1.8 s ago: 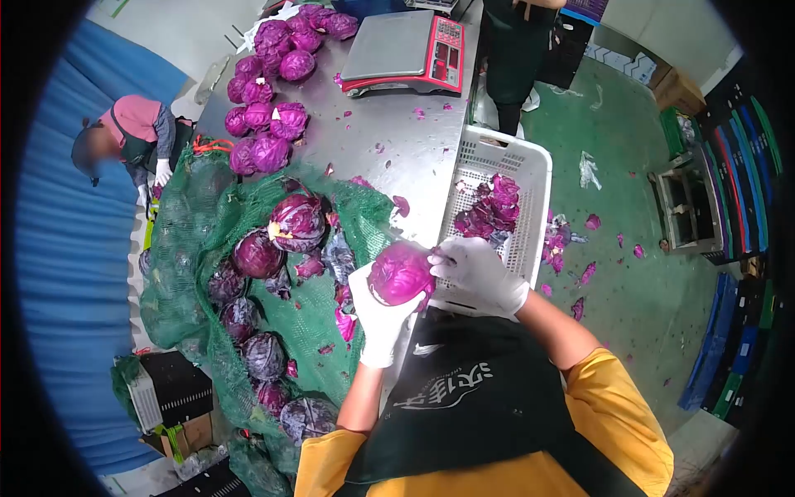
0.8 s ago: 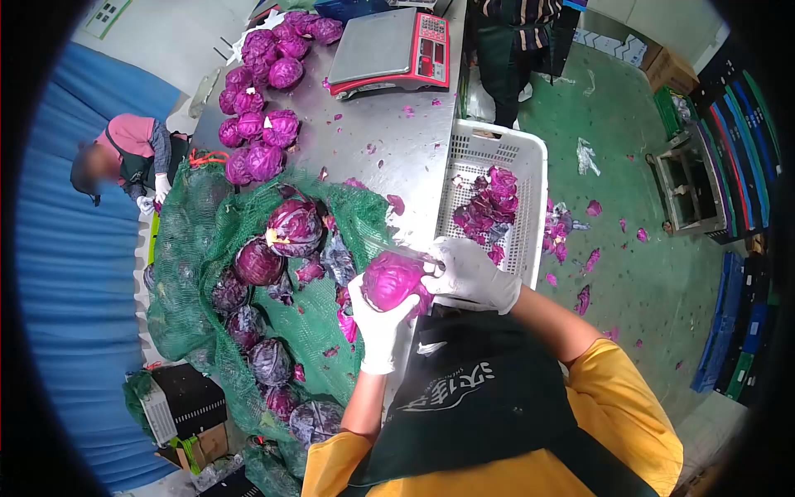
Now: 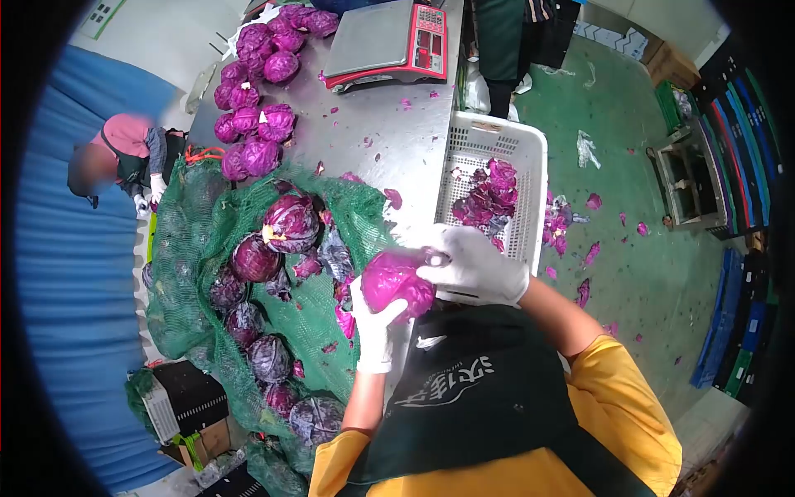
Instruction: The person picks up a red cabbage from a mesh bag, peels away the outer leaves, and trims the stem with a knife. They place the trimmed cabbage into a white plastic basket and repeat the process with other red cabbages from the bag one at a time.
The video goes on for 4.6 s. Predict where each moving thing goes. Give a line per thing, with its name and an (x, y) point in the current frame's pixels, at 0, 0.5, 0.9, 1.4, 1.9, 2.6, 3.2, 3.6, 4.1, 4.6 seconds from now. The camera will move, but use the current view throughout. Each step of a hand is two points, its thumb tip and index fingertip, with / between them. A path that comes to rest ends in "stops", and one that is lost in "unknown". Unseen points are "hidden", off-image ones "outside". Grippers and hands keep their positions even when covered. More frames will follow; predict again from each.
curved knife: (416, 256) (415, 250) (480, 211) (469, 220) (420, 204) (396, 248) (500, 214) (420, 224) (423, 250) (424, 235)
small bright red cabbage: (397, 285) (400, 295) (439, 255) hidden hidden hidden hidden hidden hidden hidden
large red cabbage: (292, 224) (292, 224) (292, 224) (305, 224) (380, 235) (402, 221) (389, 250) (391, 261) (398, 252) (400, 245)
left hand: (405, 300)/(375, 272) (405, 315)/(374, 278) (412, 273)/(405, 251) (303, 247)/(285, 238) (374, 260)/(345, 243) (367, 227)/(363, 214) (384, 254)/(363, 220) (404, 288)/(357, 247) (417, 277)/(357, 240) (418, 265)/(360, 231)
right hand: (426, 270)/(434, 254) (434, 260)/(437, 250) (476, 238)/(470, 232) (465, 241)/(460, 240) (407, 224)/(408, 225) (416, 253)/(413, 243) (508, 232)/(507, 216) (429, 261)/(425, 257) (445, 273)/(446, 264) (429, 258)/(435, 250)

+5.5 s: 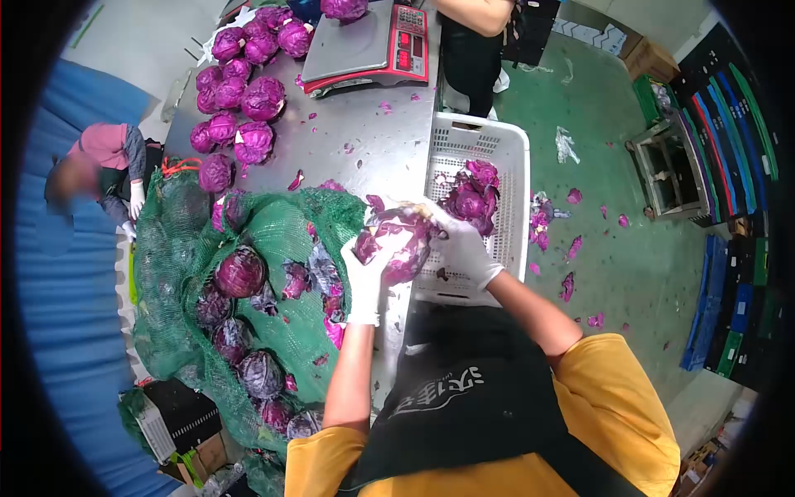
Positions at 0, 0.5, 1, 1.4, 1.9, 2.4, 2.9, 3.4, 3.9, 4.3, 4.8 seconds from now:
curved knife: (416, 217) (429, 239) (432, 214) (414, 230) (400, 214) (393, 221) (454, 175) (403, 226) (447, 198) (403, 206) (459, 170)
large red cabbage: (394, 246) (392, 256) (393, 263) (392, 258) (395, 248) (396, 251) (387, 266) (388, 254) (373, 275) (402, 258) (396, 270)
left hand: (391, 247)/(363, 237) (394, 259)/(369, 256) (395, 274)/(367, 269) (376, 266)/(342, 260) (395, 244)/(368, 236) (395, 250)/(366, 235) (386, 279)/(353, 260) (397, 257)/(372, 241) (364, 297)/(354, 273) (419, 279)/(379, 255) (415, 296)/(365, 260)
right hand: (437, 241)/(428, 207) (433, 259)/(432, 241) (434, 235)/(431, 233) (428, 236)/(428, 222) (414, 228)/(418, 216) (413, 226)/(418, 218) (444, 182)/(455, 185) (404, 240)/(415, 228) (446, 202)/(450, 207) (398, 232)/(403, 204) (454, 185)/(460, 176)

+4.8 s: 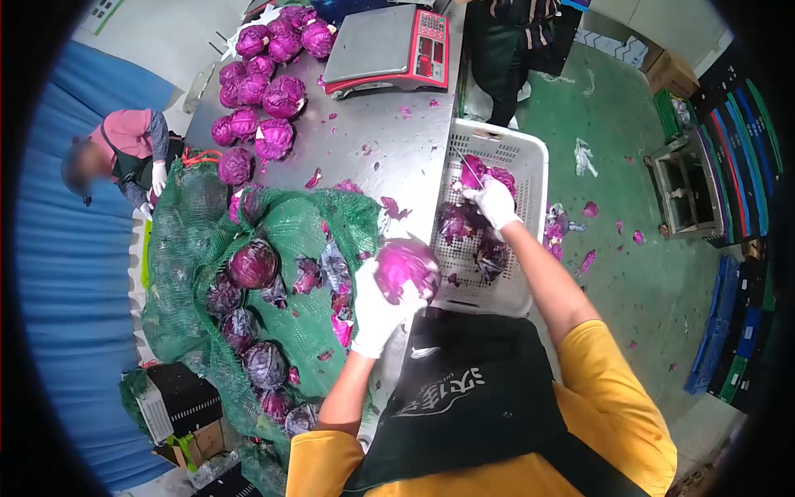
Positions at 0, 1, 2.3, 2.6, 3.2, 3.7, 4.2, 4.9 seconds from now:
curved knife: (475, 178) (428, 204) (404, 193) (396, 221) (423, 182) (403, 203) (381, 247) (390, 241)
large red cabbage: (405, 272) (393, 250) (406, 248) (393, 280) (388, 277) (405, 264) (403, 270) (394, 267)
left hand: (421, 299)/(375, 260) (416, 268)/(356, 247) (425, 272)/(378, 240) (408, 295)/(363, 265) (385, 278)/(361, 265) (419, 272)/(372, 250) (428, 289)/(389, 251) (397, 278)/(373, 269)
right hand: (468, 192)/(475, 184) (437, 226)/(439, 220) (408, 210)/(415, 209) (396, 243)/(403, 217) (422, 235)/(435, 188) (410, 230)/(414, 210) (394, 268)/(396, 243) (404, 268)/(408, 239)

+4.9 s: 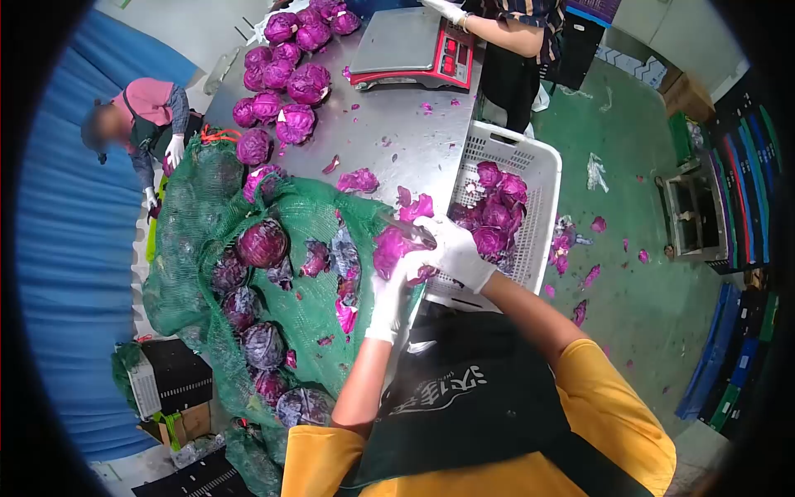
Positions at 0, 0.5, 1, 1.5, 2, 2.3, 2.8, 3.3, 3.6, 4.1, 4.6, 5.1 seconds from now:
curved knife: (404, 227) (441, 185) (418, 217) (413, 213) (419, 221) (487, 190) (436, 206) (496, 196) (393, 249) (456, 215) (396, 221) (500, 200)
large red cabbage: (405, 255) (405, 260) (406, 232) (403, 230) (383, 263) (395, 264) (404, 264) (378, 288) (383, 276) (408, 260) (406, 260) (404, 248)
left hand: (407, 265)/(383, 257) (421, 287)/(382, 241) (422, 264)/(382, 214) (425, 250)/(385, 208) (397, 282)/(352, 256) (414, 279)/(366, 250) (417, 293)/(379, 251) (393, 308)/(350, 266) (395, 291)/(361, 252) (379, 254)/(399, 246) (422, 288)/(391, 237) (425, 270)/(384, 223)
right hand: (415, 255)/(421, 227) (448, 199)/(451, 206) (435, 239)/(433, 226) (421, 235)/(426, 224) (431, 236)/(424, 229) (473, 200)/(500, 181) (432, 210)/(443, 217) (488, 210)/(505, 193) (396, 269)/(398, 248) (443, 252)/(446, 200) (409, 233)/(415, 229) (494, 209)/(503, 211)

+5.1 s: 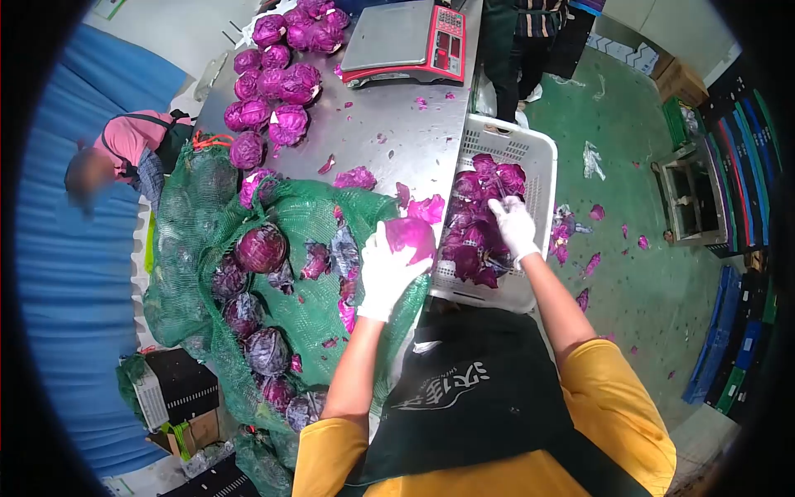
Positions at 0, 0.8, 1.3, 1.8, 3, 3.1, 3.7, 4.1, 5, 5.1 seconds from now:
curved knife: (499, 193) (448, 187) (469, 186) (429, 214) (473, 201) (470, 204) (485, 193) (531, 197) (446, 227) (447, 228)
large red cabbage: (406, 246) (418, 236) (410, 246) (422, 234) (395, 272) (391, 273) (421, 243) (401, 253) (408, 272) (407, 270)
left hand: (428, 267)/(384, 222) (437, 267)/(384, 224) (428, 265)/(380, 230) (441, 249)/(398, 219) (406, 289)/(370, 251) (400, 285)/(367, 252) (412, 255)/(399, 224) (390, 271)/(378, 226) (407, 295)/(392, 233) (415, 297)/(392, 230)
right hand: (495, 202)/(503, 203) (456, 201)/(451, 186) (471, 215)/(472, 193) (433, 227)/(439, 210) (472, 218)/(480, 218) (470, 221)/(486, 196) (479, 232)/(470, 216) (524, 210)/(528, 188) (447, 260)/(449, 262) (446, 265)/(442, 259)

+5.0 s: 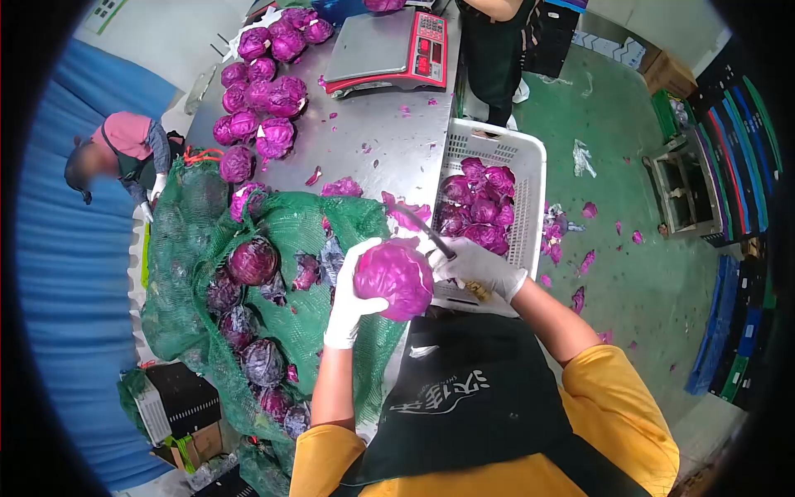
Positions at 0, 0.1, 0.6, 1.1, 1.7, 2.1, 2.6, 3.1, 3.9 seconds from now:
curved knife: (430, 235) (429, 236) (460, 204) (428, 219) (462, 219) (463, 187) (421, 202) (492, 213) (385, 256)
large red cabbage: (393, 281) (391, 279) (386, 291) (385, 287) (357, 260) (382, 263) (376, 255) (346, 223) hidden
left hand: (392, 304)/(375, 242) (399, 306)/(375, 240) (377, 307)/(377, 252) (318, 293)/(371, 266) (389, 281)/(329, 247) (344, 261)/(361, 245) (336, 247)/(362, 235) (310, 222)/(340, 211) (284, 410)/(274, 416)
right hand: (432, 267)/(434, 269) (429, 273)/(426, 266) (467, 245)/(461, 247) (415, 271)/(423, 267) (455, 272)/(448, 268) (441, 239)/(442, 239) (410, 245)/(418, 239) (500, 230)/(499, 221) (405, 287)/(395, 280)

